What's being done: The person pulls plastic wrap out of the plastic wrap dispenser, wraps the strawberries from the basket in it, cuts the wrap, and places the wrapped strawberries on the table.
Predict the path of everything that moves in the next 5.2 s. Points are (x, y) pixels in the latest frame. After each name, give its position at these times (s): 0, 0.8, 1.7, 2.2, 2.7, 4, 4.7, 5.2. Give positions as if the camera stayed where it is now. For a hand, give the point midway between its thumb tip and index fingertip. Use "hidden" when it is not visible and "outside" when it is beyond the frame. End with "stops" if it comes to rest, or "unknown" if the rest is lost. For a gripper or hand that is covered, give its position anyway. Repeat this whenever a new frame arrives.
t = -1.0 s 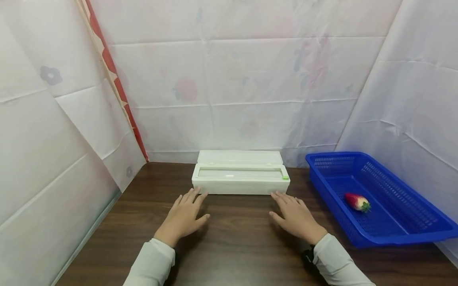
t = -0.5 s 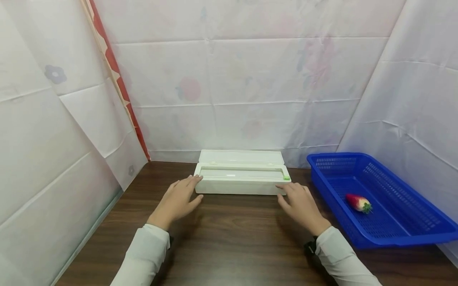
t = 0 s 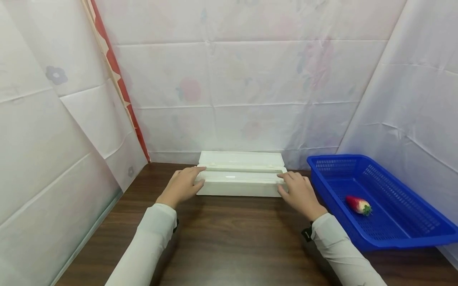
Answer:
clear plastic wrap sheet: (241, 176) (241, 176) (242, 176) (242, 176) (242, 175) (243, 171) (244, 168) (244, 164)
left hand: (198, 175) (206, 176) (206, 176) (207, 176) (207, 173) (205, 162) (204, 156) (203, 152)
right hand: (272, 181) (268, 178) (267, 179) (267, 179) (266, 175) (269, 163) (272, 157) (273, 153)

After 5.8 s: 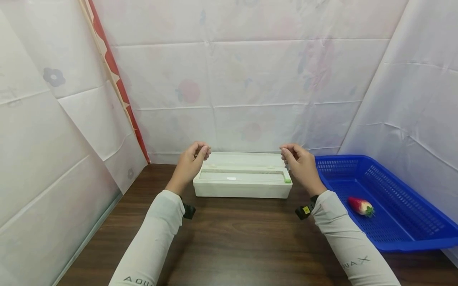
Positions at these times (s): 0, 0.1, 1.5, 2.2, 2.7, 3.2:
clear plastic wrap sheet: (244, 163) (244, 162) (244, 155) (244, 150) (245, 148) (245, 145)
left hand: (203, 148) (202, 147) (198, 134) (197, 128) (197, 123) (196, 120)
right hand: (276, 149) (276, 148) (281, 135) (284, 128) (285, 124) (286, 121)

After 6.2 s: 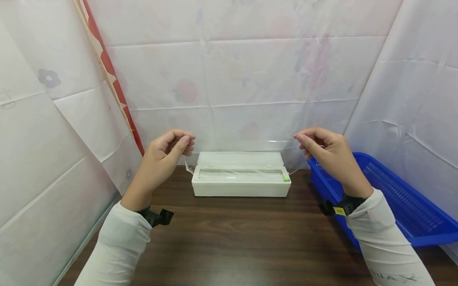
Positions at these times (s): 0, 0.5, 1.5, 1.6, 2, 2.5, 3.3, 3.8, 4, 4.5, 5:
clear plastic wrap sheet: (244, 154) (243, 161) (244, 188) (244, 191) (245, 202) (245, 213) (243, 226) (242, 232) (241, 233) (241, 233) (242, 229)
left hand: (185, 141) (184, 152) (191, 178) (192, 182) (196, 198) (199, 221) (201, 241) (202, 239) (205, 225) (212, 201) (208, 205)
right hand: (293, 138) (294, 151) (293, 181) (292, 186) (293, 200) (287, 221) (281, 244) (274, 240) (268, 223) (263, 207) (265, 206)

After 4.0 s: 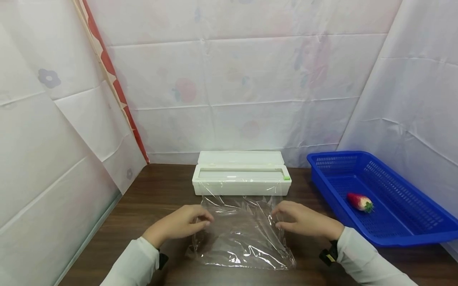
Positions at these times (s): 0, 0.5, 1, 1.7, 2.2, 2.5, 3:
left hand: (205, 224) (212, 200) (209, 204) (206, 199) (199, 194) (198, 193) (194, 197)
right hand: (268, 222) (263, 206) (265, 205) (266, 199) (270, 195) (273, 193) (283, 181)

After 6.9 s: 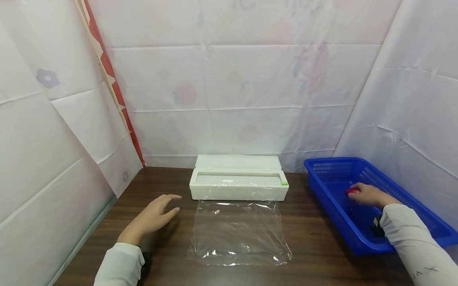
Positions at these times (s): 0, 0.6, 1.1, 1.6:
red strawberry: (353, 191) (350, 184) (342, 175) (333, 171)
left hand: (173, 204) (178, 205) (179, 205) (182, 206)
right hand: (348, 192) (346, 185) (335, 175) (324, 171)

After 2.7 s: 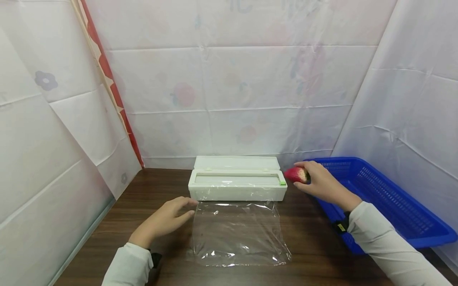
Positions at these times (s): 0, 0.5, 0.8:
red strawberry: (297, 175) (284, 181) (277, 186)
left hand: (189, 209) (196, 208) (204, 209)
right hand: (289, 175) (277, 181) (270, 186)

